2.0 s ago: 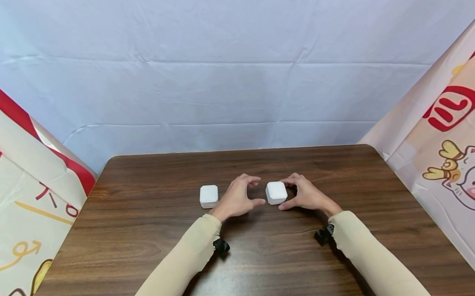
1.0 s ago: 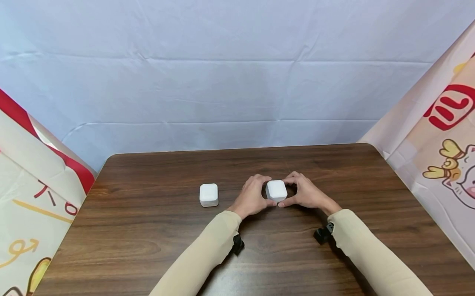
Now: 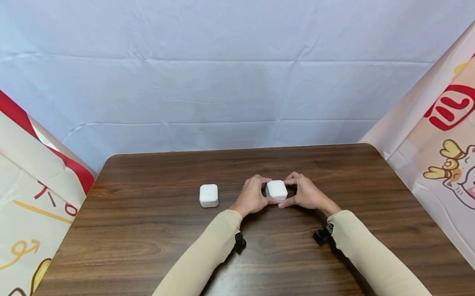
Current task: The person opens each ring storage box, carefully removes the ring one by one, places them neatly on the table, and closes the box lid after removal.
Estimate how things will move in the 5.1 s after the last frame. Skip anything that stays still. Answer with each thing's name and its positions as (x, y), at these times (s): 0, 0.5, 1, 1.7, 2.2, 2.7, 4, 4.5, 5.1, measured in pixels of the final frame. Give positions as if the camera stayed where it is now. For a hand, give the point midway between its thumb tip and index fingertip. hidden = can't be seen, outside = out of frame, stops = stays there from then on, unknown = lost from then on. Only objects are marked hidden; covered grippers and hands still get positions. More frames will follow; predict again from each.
left hand: (280, 190) (280, 187) (280, 185) (280, 183) (279, 181) (278, 180) (272, 189) (278, 193) (280, 193)

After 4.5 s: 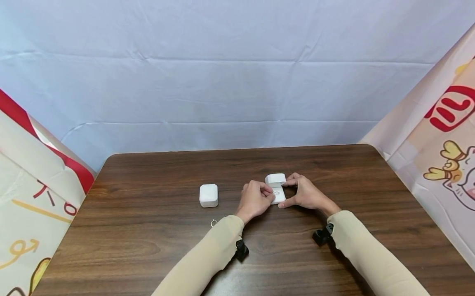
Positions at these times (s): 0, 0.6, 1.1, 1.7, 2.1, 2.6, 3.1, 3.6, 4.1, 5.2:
silver ring: (276, 194) (276, 194) (276, 194) (276, 193) (276, 193) (276, 193) (279, 205) (277, 217) (278, 222) (277, 224)
left hand: (278, 193) (280, 193) (280, 193) (279, 193) (279, 193) (280, 195) (284, 209) (281, 221) stops

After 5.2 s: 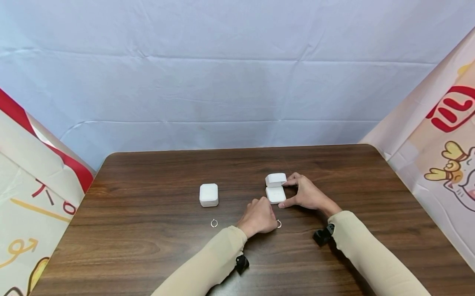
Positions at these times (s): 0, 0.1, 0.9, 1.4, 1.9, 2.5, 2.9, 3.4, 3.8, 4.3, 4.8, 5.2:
left hand: (280, 222) (281, 222) (276, 194) (274, 179) (276, 176) (278, 176) (279, 177) (280, 178) (281, 180) (282, 182) (283, 185) (283, 190)

